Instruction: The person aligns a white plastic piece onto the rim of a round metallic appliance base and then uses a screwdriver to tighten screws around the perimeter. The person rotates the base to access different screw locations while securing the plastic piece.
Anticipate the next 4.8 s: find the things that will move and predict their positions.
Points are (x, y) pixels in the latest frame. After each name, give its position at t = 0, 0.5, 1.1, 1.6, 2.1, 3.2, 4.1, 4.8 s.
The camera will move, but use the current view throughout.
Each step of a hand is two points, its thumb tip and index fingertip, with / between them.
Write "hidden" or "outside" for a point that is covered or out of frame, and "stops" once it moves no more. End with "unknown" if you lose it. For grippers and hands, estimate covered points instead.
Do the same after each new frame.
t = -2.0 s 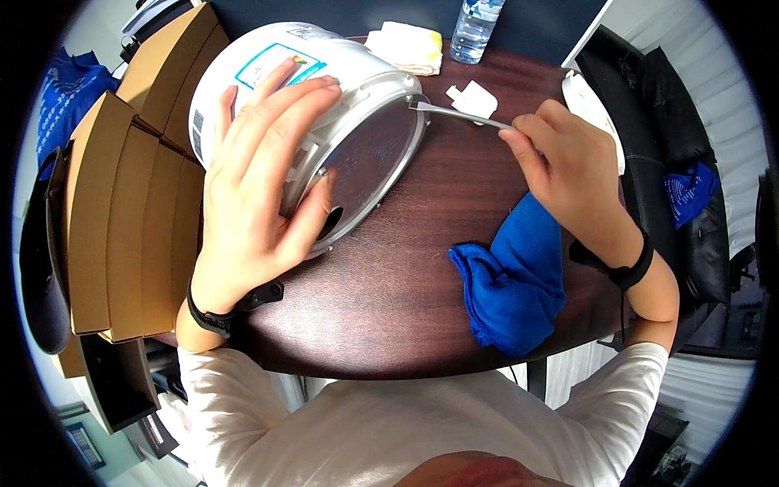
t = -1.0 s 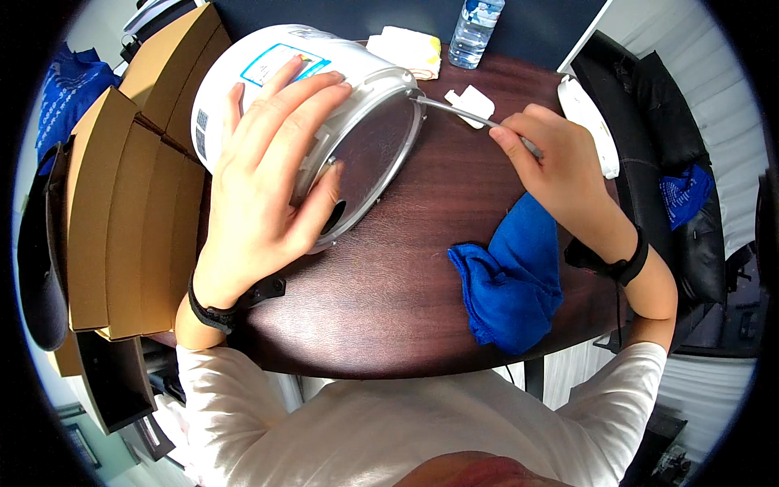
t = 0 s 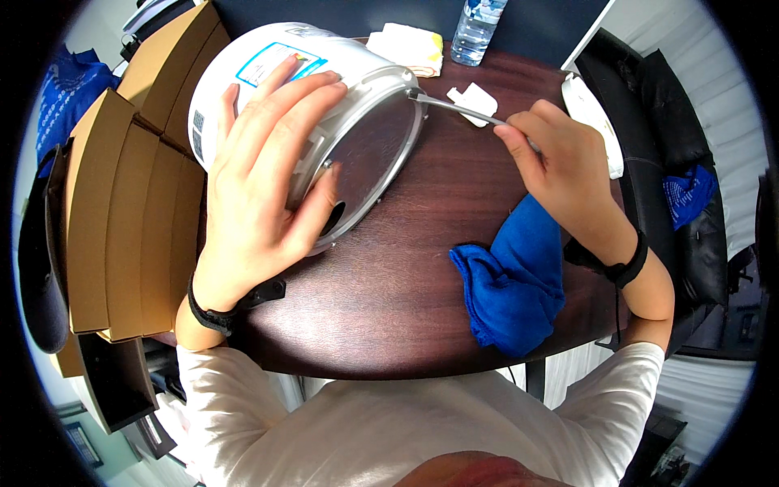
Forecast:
gray-handled screwdriver: (498, 122) (497, 124) (498, 120) (485, 154) (496, 121) (496, 118) (488, 147) (492, 119)
right hand: (500, 130)/(514, 136) (496, 132)/(512, 136) (499, 127)/(516, 132) (477, 142)/(482, 188) (499, 130)/(514, 134) (497, 126)/(510, 130) (481, 143)/(490, 182) (484, 126)/(498, 133)

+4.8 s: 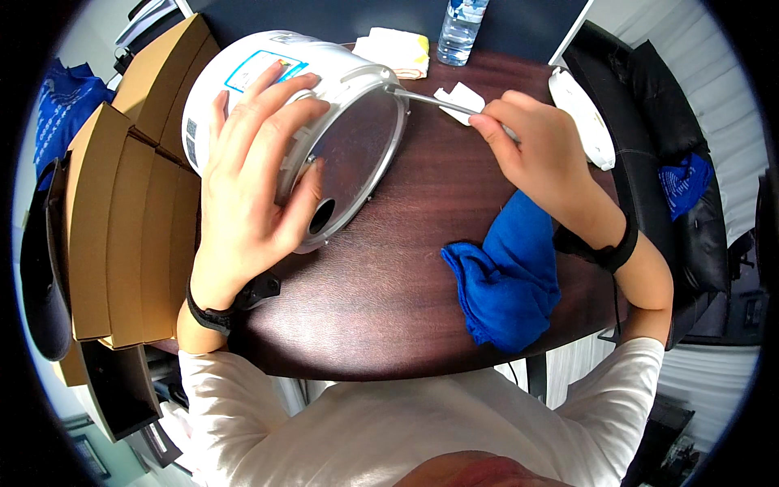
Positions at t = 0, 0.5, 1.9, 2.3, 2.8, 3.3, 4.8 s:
gray-handled screwdriver: (476, 116) (477, 136) (481, 98) (472, 139) (480, 106) (478, 111) (475, 114)
right hand: (468, 123)/(483, 130) (467, 132)/(480, 160) (466, 107)/(483, 109) (466, 136)/(479, 165) (479, 114)/(502, 118) (476, 117)/(498, 123) (468, 124)/(484, 128)

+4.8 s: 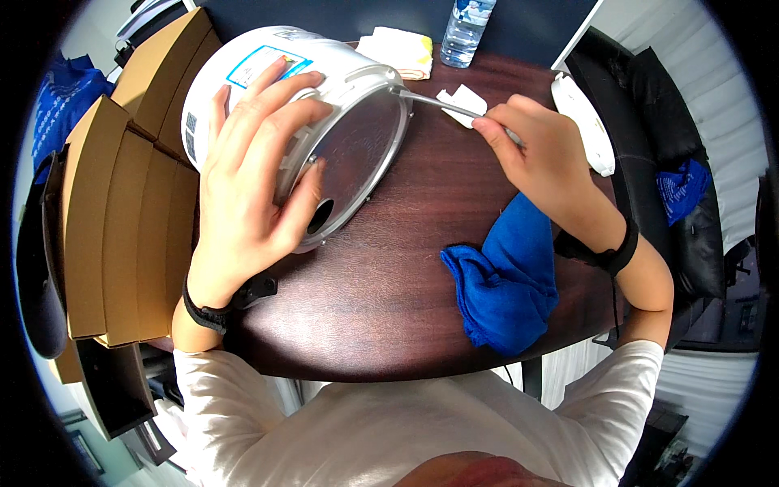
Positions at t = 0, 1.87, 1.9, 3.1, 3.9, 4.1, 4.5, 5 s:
gray-handled screwdriver: (480, 118) (488, 105) (488, 103) (488, 112) (475, 152) (493, 118) (486, 112) (485, 113)
right hand: (473, 127)/(488, 132) (485, 112)/(518, 118) (485, 111)/(519, 116) (483, 120)/(506, 122) (464, 150)/(483, 191) (488, 127)/(510, 132) (483, 121)/(502, 118) (482, 120)/(502, 120)

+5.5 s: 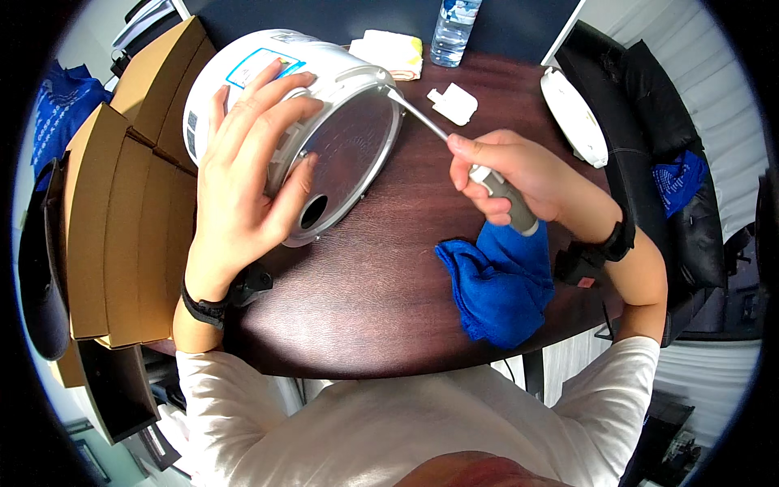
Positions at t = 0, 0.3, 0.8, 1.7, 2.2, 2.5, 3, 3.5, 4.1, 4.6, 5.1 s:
white round appliance with metal base: (292, 129) (290, 129) (293, 128) (293, 128) (291, 129) (290, 127) (291, 128) (291, 128) (289, 130) (289, 131) (276, 138)
gray-handled screwdriver: (461, 150) (475, 116) (471, 113) (472, 118) (482, 96) (463, 133) (479, 108) (463, 137) (475, 114) stops
left hand: (295, 156)/(315, 108) (298, 155)/(316, 107) (295, 155)/(315, 106) (299, 154)/(318, 107) (295, 156)/(318, 108) (294, 155)/(313, 105) (299, 153)/(318, 105) (295, 155)/(317, 108) (302, 154)/(316, 105) (300, 153)/(320, 106) (313, 199)/(232, 53)
right hand: (450, 139)/(465, 186) (472, 125)/(496, 131) (463, 119)/(486, 126) (466, 126)/(485, 130) (473, 102)/(508, 106) (449, 125)/(469, 168) (473, 117)/(492, 120) (452, 133)/(471, 167) (469, 120)/(493, 125) (466, 121)/(490, 126) (468, 125)/(485, 130)

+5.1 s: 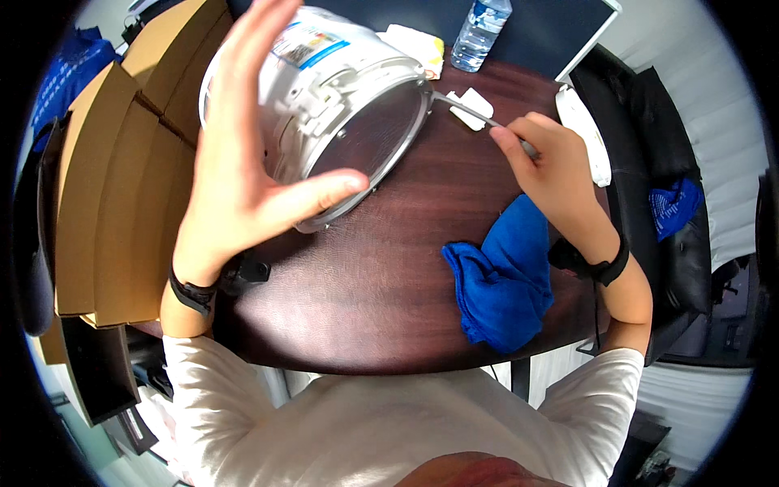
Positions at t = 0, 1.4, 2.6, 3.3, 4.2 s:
white round appliance with metal base: (316, 117) (287, 118) hidden (298, 114) (296, 112)
gray-handled screwdriver: (498, 125) (509, 126) (514, 118) (514, 116) (505, 126)
left hand: (343, 187)/(284, 18) (315, 162)/(330, 43) unknown
right hand: (493, 132)/(507, 139) (501, 133)/(516, 142) (507, 125)/(530, 131) (509, 124)/(533, 129) (496, 130)/(509, 152)

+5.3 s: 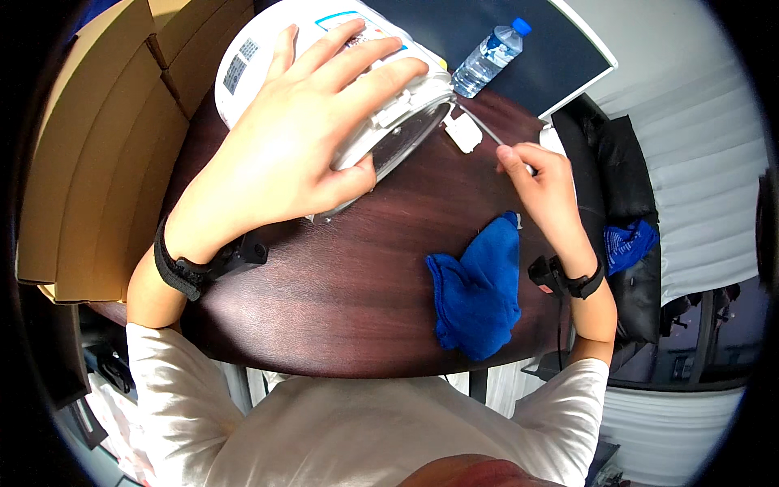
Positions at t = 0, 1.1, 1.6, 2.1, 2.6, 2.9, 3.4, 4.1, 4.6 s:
gray-handled screwdriver: (504, 146) (509, 142) (504, 141) (506, 144) (490, 171) (510, 145) (507, 143) (493, 150) (503, 145)
right hand: (496, 150)/(505, 170) (501, 147)/(518, 160) (497, 146)/(513, 159) (499, 148)/(513, 161) (490, 152)/(495, 207) (499, 150)/(514, 167) (500, 147)/(521, 162) (486, 156)/(502, 173) (498, 151)/(518, 167)

